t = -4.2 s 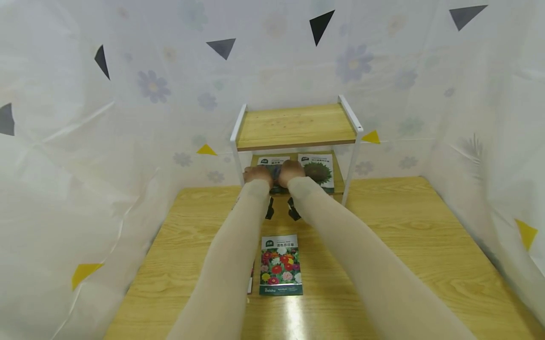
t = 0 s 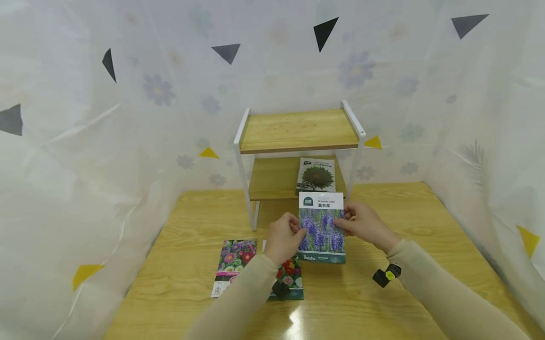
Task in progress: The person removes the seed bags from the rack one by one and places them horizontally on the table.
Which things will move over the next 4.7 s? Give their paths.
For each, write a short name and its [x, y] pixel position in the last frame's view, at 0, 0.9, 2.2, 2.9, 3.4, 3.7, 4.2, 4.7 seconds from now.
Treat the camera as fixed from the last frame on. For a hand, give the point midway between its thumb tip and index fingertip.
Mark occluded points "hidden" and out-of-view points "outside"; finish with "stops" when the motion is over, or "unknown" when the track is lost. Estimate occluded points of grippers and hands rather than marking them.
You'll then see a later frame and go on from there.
purple lavender seed bag: [322, 228] [332, 252] [328, 267] stops
left hand: [306, 227] [316, 251] [315, 270] [313, 267] unknown
right hand: [342, 221] [348, 233] [340, 247] [340, 247] [340, 248] [343, 246] [341, 234] [332, 211]

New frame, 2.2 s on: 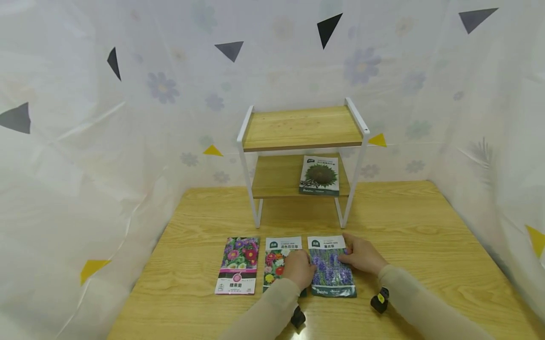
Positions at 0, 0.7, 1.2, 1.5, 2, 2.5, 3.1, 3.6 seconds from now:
right hand: [343, 245] [343, 245] [344, 246] [347, 245] [344, 233] [335, 209] [323, 184] [323, 171]

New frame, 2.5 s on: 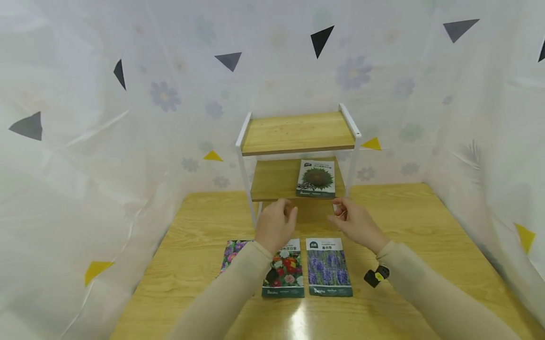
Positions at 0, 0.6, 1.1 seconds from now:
left hand: [297, 207] [298, 183] [298, 176]
right hand: [331, 210] [319, 186] [319, 174]

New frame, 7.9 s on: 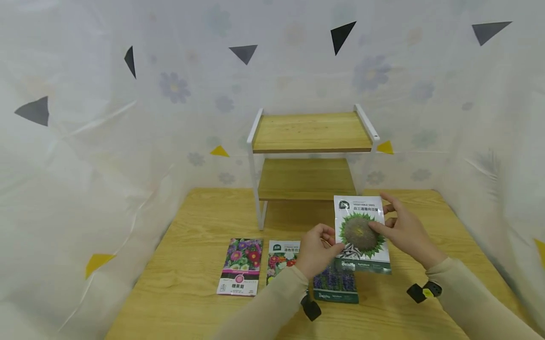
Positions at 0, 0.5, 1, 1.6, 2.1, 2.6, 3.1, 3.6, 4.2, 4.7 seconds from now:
white sunflower seed bag: hidden [372, 242] [377, 255] [381, 266] [382, 268] [384, 269] stops

